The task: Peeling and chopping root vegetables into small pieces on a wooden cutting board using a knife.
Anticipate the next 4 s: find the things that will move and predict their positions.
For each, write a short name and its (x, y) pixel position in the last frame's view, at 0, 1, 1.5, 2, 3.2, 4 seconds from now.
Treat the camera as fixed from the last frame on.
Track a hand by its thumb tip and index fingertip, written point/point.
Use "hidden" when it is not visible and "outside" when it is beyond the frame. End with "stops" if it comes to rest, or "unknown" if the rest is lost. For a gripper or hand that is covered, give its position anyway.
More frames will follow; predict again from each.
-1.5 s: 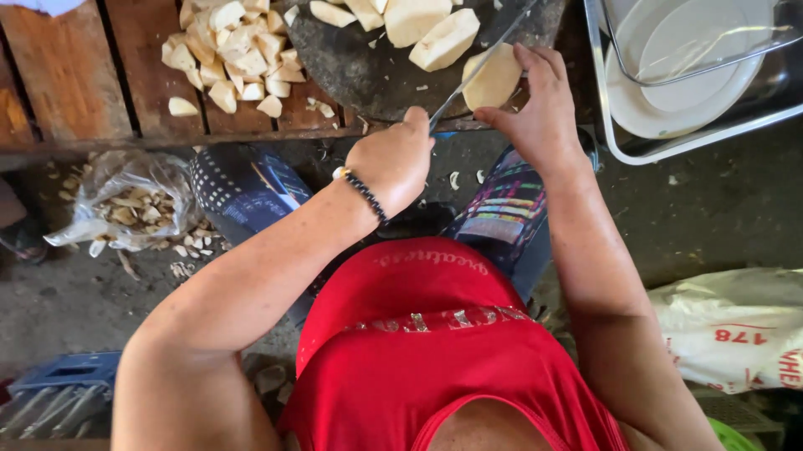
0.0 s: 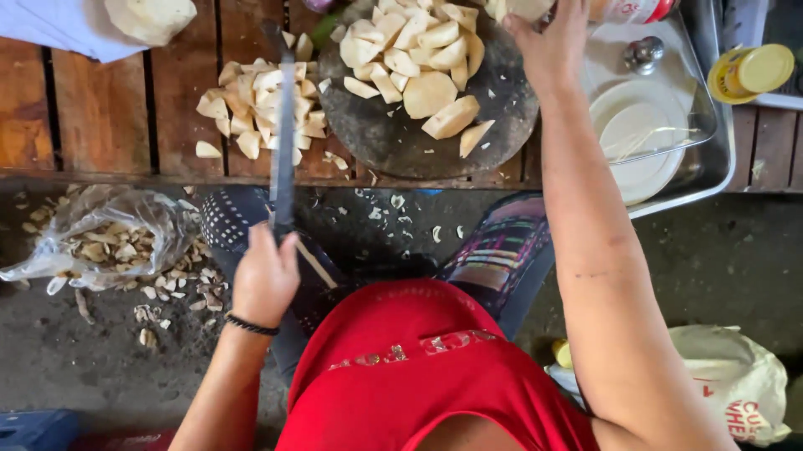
large kitchen knife: (285, 144) (232, 160) (235, 159) (250, 158) (459, 144) (373, 123)
peeled root chunk: (521, 10) (485, 20) (485, 20) (485, 20) hidden hidden
peeled root wedge: (450, 118) (450, 118) (450, 118) (465, 133) (467, 150) (520, 43)
left hand: (293, 239)/(277, 232) (258, 239)/(252, 237) (260, 240)/(254, 236) (272, 239)/(257, 232) (422, 209)/(408, 207) (355, 218)/(335, 212)
right hand: (510, 15)/outside (496, 36)/(498, 28) (429, 37)/(425, 17) (475, 135)/(473, 114) (455, 170)/(487, 126) (504, 61)/(553, 24)

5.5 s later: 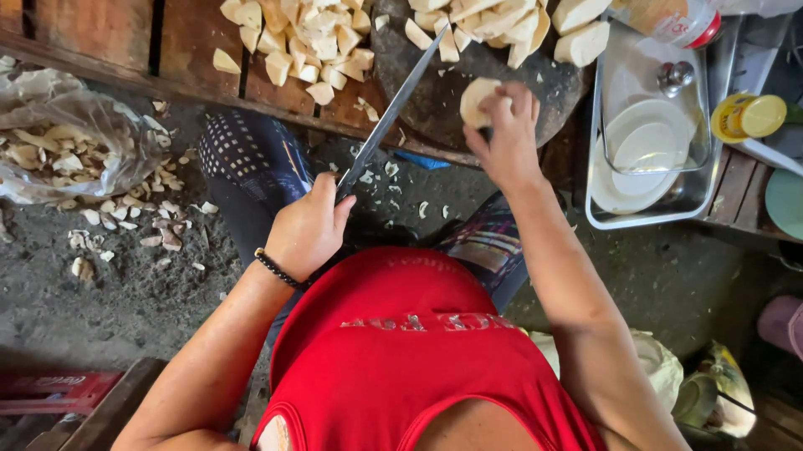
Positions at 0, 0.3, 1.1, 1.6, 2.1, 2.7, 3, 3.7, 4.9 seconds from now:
large kitchen knife: (393, 113) (454, 120) (501, 102) (453, 115) (316, 129) (315, 135) (313, 129) (310, 137) (319, 134)
thick round root slice: (481, 101) (486, 133) (492, 121) (562, 79) stops
left hand: (351, 202)/(331, 195) (403, 186)/(389, 175) (449, 146)/(438, 138) (401, 186)/(383, 177) (294, 215)/(277, 197) (297, 218)/(280, 204) (294, 216)/(277, 202) (297, 212)/(278, 198) (299, 215)/(284, 211)
right hand: (469, 126)/(486, 109) (470, 159)/(514, 130) (472, 145)/(505, 124) (537, 89)/(578, 75) (477, 114)/(478, 98) outside outside (219, 147)/(168, 77) outside

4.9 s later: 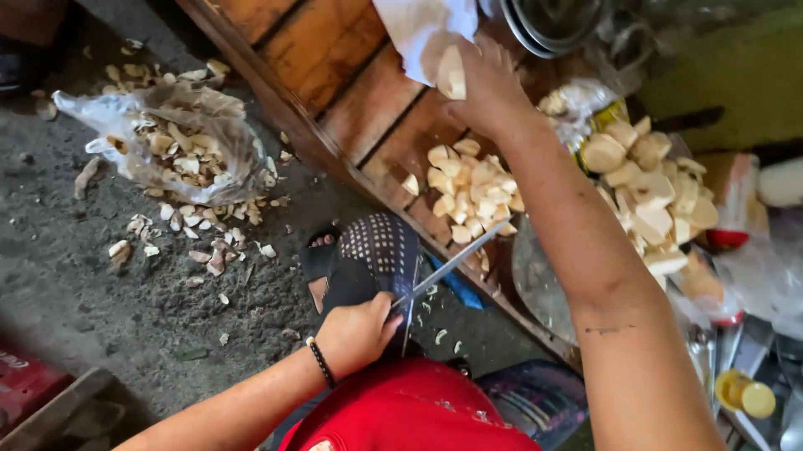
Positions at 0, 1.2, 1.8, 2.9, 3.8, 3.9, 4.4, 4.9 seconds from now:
large kitchen knife: (449, 266) (515, 277) (623, 435) (615, 415) (593, 430) (587, 418) (552, 309) (497, 319)
large whole peeled root: (449, 69) (621, 376) (556, 364) (569, 376) (563, 373) (563, 371) (567, 378) (616, 334)
left hand: (399, 321)/(385, 310) (470, 348)/(501, 328) (564, 437)/(565, 371) (563, 425)/(555, 365) (541, 425)/(557, 362) (539, 419)/(548, 360) (515, 336)/(499, 325) (476, 355)/(447, 338)
right hand: (448, 111)/(455, 35) (660, 363)/(616, 363) (596, 368)/(551, 336) (597, 361)/(556, 331) (596, 353)/(551, 332) (592, 349)/(555, 336) (603, 356)/(551, 327) (636, 337)/(624, 314)

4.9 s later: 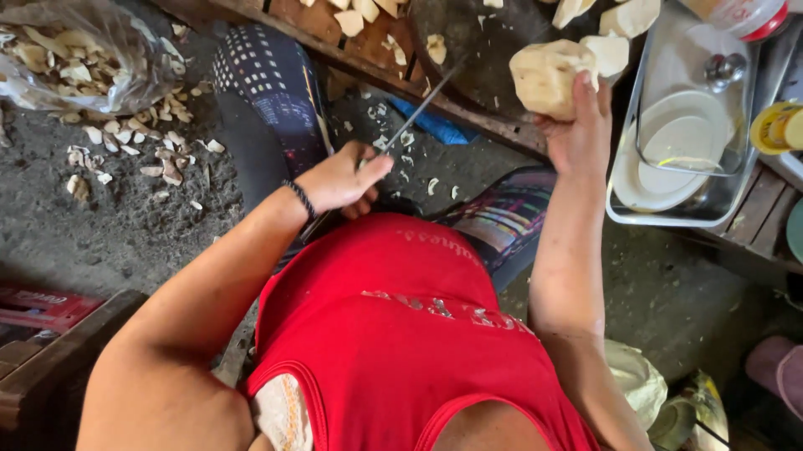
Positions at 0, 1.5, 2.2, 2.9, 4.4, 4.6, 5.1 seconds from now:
large kitchen knife: (414, 115) (296, 62) (299, 59) (310, 51) (571, 62) (555, 57) (481, 78)
large whole peeled root: (552, 78) (539, 77) (539, 77) (534, 77) (526, 62) (527, 63) (539, 69)
left hand: (391, 160)/(374, 159) (292, 129)/(302, 137) (295, 128)/(305, 134) (303, 129)/(299, 119) (481, 132)/(474, 111) (470, 125)/(458, 117) (455, 117)/(439, 110)
right hand: (587, 75)/(583, 60) (399, 63)/(384, 52) (369, 116)/(367, 81) (559, 62)/(577, 45) (529, 89)/(550, 56) (526, 83)/(554, 54) (521, 97)/(593, 58)

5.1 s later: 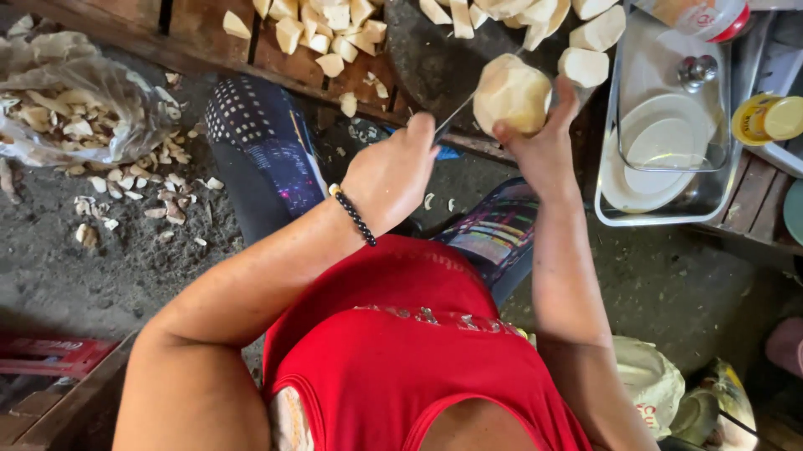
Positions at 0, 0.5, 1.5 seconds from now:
large kitchen knife: (457, 113) (522, 86) (522, 69)
large whole peeled root: (512, 96) (499, 108) (499, 112)
left hand: (436, 150)/(420, 145) (422, 165)/(433, 138) (442, 123)/(439, 122)
right hand: (499, 123)/(563, 80) (469, 153)/(536, 86) (461, 152)/(503, 97)

